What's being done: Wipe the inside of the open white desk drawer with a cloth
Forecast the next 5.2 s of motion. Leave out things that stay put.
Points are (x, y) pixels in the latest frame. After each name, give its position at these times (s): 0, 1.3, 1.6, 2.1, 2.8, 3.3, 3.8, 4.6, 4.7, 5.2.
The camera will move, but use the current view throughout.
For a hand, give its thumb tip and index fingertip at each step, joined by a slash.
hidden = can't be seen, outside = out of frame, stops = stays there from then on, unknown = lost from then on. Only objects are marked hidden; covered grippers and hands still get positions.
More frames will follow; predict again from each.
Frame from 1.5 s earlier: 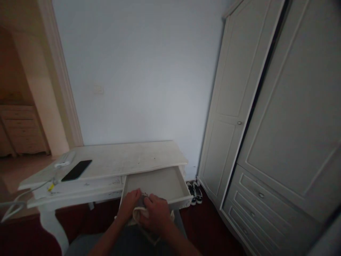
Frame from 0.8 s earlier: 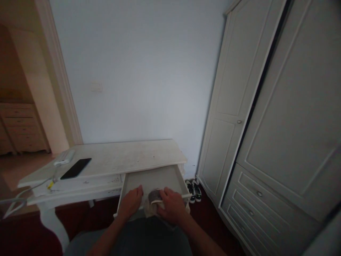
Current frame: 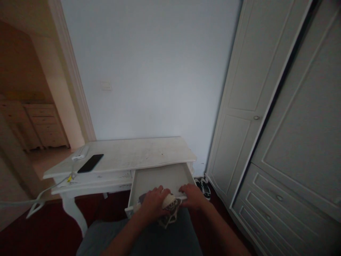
brown and cream cloth: (168, 206) hidden (160, 209) (168, 205) (139, 183) (135, 209) (181, 206) (134, 188) (135, 184) (137, 199)
right hand: (177, 208)/(179, 194) (177, 208)/(180, 198) (178, 208)/(180, 198) (179, 205)/(180, 197) (177, 209)/(181, 198) (177, 208)/(181, 199) (181, 200)/(182, 198) (177, 208)/(181, 199) stops

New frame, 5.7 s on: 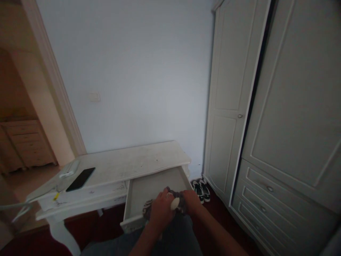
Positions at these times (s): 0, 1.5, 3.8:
brown and cream cloth: (175, 203) (134, 210) (160, 206)
left hand: (171, 207)/(172, 200) (131, 206)/(132, 204) (158, 205)/(163, 202)
right hand: (178, 205)/(180, 202) (174, 214)/(177, 202) (175, 218)/(182, 208)

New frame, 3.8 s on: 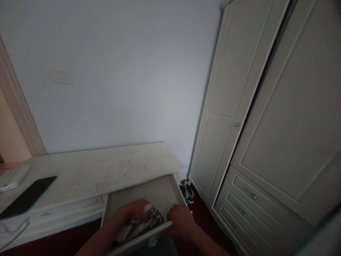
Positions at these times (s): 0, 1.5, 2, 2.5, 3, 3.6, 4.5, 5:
brown and cream cloth: (145, 222) (175, 202) (143, 220) (129, 232) (137, 236) (130, 250) (127, 241) (98, 252)
left hand: (144, 222)/(149, 216) (174, 203)/(175, 200) (141, 215)/(142, 211) (125, 228)/(125, 221) (130, 236)/(131, 228) outside/(127, 241) (121, 245)/(124, 232) (97, 249)/(101, 239)

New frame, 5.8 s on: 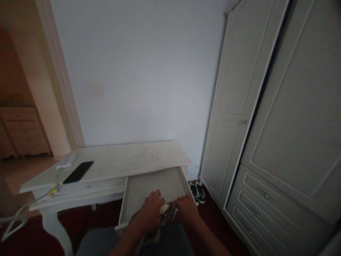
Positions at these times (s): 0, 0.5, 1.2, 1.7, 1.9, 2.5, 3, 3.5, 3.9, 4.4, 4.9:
brown and cream cloth: (166, 212) (135, 215) (172, 212) (148, 207) (155, 207) (143, 213) (143, 216) (132, 214) (166, 205) (160, 198) (143, 218)
left hand: (159, 215)/(162, 209) (125, 218)/(138, 208) (165, 214)/(171, 204) (137, 211)/(142, 202) (149, 207)/(152, 199) (134, 217)/(141, 204) (163, 204)/(167, 199) (122, 220)/(129, 207) (161, 206)/(161, 200) (149, 210)/(153, 200) (139, 203)/(143, 202)
right hand: (170, 217)/(175, 210) (168, 220)/(175, 209) (173, 215)/(176, 210) (169, 220)/(175, 209) (169, 220)/(175, 209) (168, 221)/(175, 209) (168, 220)/(175, 209) (169, 221)/(175, 210) (166, 215)/(169, 188) (130, 228)/(134, 200) (139, 233)/(138, 201)

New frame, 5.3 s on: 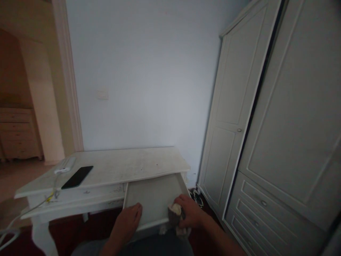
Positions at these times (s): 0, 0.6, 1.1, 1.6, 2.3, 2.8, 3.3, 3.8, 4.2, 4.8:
brown and cream cloth: (176, 216) (142, 228) (143, 225) (170, 217) (174, 215) (152, 208) (166, 216) (149, 222) (142, 223) (153, 220)
left hand: (140, 209)/(143, 210) (136, 208)/(141, 208) (137, 212)/(140, 212) (140, 210)/(141, 213) (138, 208)/(142, 205) (137, 208)/(142, 209) (139, 206)/(142, 217) (139, 205)/(142, 210) (138, 206)/(142, 211) (138, 204)/(139, 211)
right hand: (178, 230)/(173, 207) (137, 247)/(137, 210) (135, 247)/(138, 212) (166, 234)/(165, 212) (172, 230)/(171, 209) (124, 249)/(131, 210) (162, 230)/(163, 209) (142, 239)/(148, 215) (132, 245)/(137, 214) (147, 240)/(151, 213)

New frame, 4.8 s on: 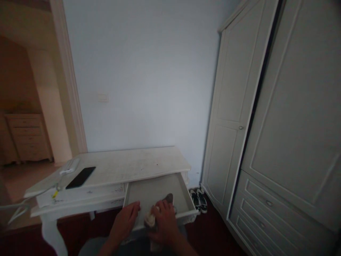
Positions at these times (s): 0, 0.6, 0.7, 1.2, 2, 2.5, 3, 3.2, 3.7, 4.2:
brown and cream cloth: (152, 219) (165, 212) (172, 210) (139, 226) (156, 221) (155, 224) (185, 201) (193, 192) (182, 182) (189, 199)
right hand: (147, 239)/(151, 212) (165, 228)/(165, 210) (171, 224)/(172, 209) (141, 246)/(139, 214) (151, 242)/(154, 218) (153, 234)/(151, 217) (184, 200)/(186, 197) (192, 193)/(195, 189) (185, 186)/(181, 177) (189, 203)/(186, 191)

